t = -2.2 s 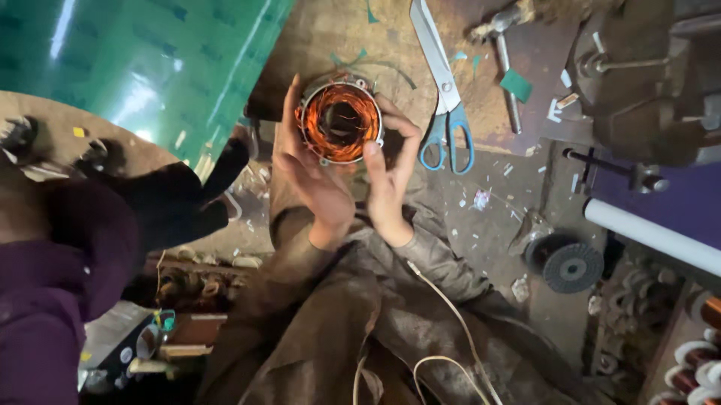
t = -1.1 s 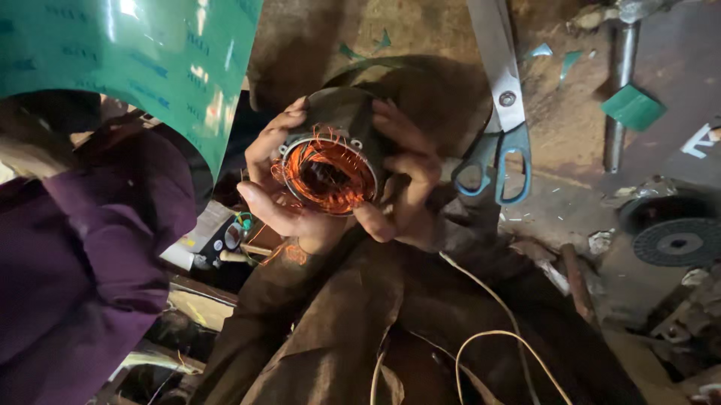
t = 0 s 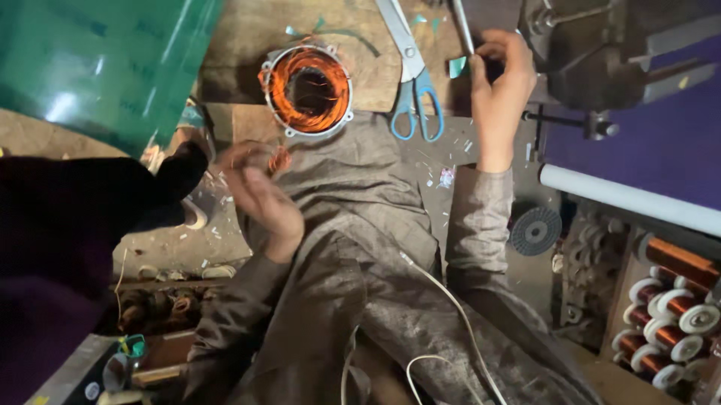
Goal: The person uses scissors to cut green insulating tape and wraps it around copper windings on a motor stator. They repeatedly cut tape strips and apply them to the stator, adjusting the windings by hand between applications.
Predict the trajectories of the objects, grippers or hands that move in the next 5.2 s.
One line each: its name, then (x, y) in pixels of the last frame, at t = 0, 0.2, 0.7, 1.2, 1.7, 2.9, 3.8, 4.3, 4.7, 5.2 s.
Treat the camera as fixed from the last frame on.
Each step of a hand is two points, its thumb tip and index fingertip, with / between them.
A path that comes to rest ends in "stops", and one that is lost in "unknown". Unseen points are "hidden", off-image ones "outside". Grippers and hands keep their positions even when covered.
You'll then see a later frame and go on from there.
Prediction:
blue-handled scissors: (410, 56) (410, 56) (410, 56) (403, 102) (411, 181) (466, 181) (449, 104) (474, 93) (460, 96) (464, 100)
small green insulation piece: (491, 65) (476, 63) (364, 157) (364, 149) (384, 129) (397, 140) (380, 159) (370, 146) (380, 154) (368, 134)
left hand: (246, 167)/(244, 144) (324, 171)/(330, 168) (364, 161)/(370, 153) (373, 154)/(377, 150) (393, 134)/(398, 136) (409, 150)/(408, 154) (394, 183)/(382, 171) (378, 164)/(364, 159) (388, 179)/(376, 167) (374, 157)/(378, 148)
right hand: (472, 57)/(486, 36) (461, 68)/(478, 53) (389, 153)/(392, 140) (409, 143)/(426, 129) (398, 225)/(404, 211) (482, 217)/(488, 213) (397, 152)/(410, 141) (398, 151)/(408, 143) (394, 161)/(407, 148) (398, 144)/(403, 138)

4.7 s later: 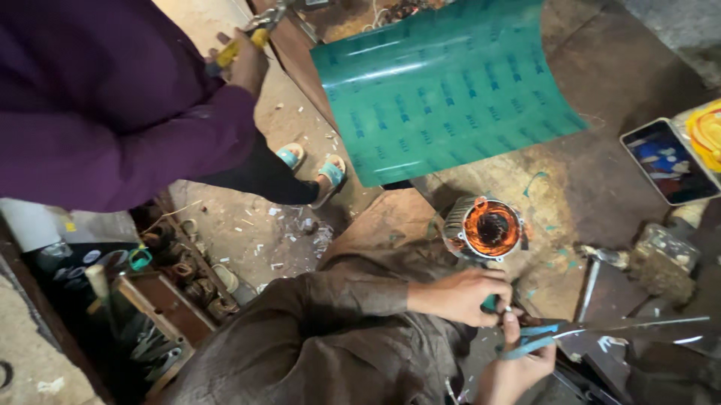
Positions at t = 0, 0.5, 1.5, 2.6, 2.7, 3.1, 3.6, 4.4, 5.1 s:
blue-handled scissors: (584, 327) (588, 332) (507, 330) (518, 344) (520, 345) (533, 358) (541, 372) (650, 385) (523, 328)
small green insulation piece: (491, 304) (512, 285) (550, 291) (550, 291) (548, 290) (548, 294) (544, 302) (550, 323) (556, 296)
left hand: (494, 323)/(495, 307) (520, 300)/(521, 298) (559, 301)/(561, 301) (558, 302)/(556, 306) (557, 303)/(553, 306) (559, 308)/(552, 312) (551, 318)/(547, 320) (545, 331)/(556, 305) (556, 302)/(554, 308)
right hand: (509, 317)/(523, 319) (527, 310)/(528, 311) (461, 335)/(467, 343) (486, 365)/(493, 374) (490, 368)/(499, 379) (505, 389)/(516, 397) outside (562, 331)/(579, 347) (474, 338)/(472, 335)

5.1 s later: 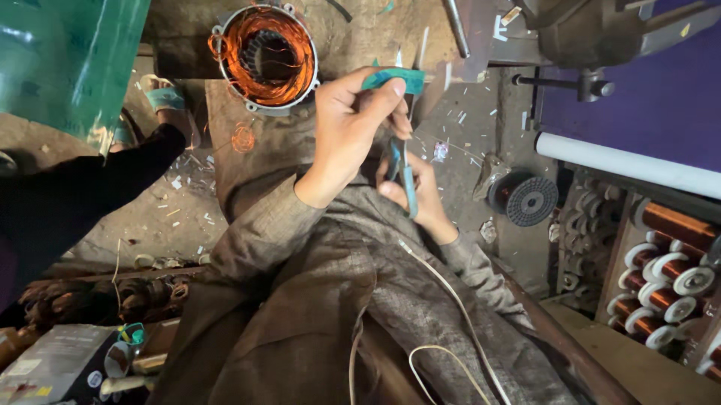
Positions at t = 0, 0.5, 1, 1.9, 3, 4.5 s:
blue-handled scissors: (406, 133) (405, 137) (407, 134) (445, 141) (480, 138) (428, 74)
small green insulation piece: (393, 80) (394, 77) (394, 78) (407, 88) (409, 95) (340, 132)
left hand: (397, 87)/(404, 92) (400, 81)/(409, 84) (400, 82)/(409, 83) (415, 96)/(419, 99) (417, 102)/(418, 109) (365, 139)/(362, 139)
right hand: (379, 189)/(382, 178) (379, 186)/(386, 185) (386, 181)/(391, 183) (441, 187)/(453, 187) (497, 187)/(504, 176) (422, 136)/(434, 132)

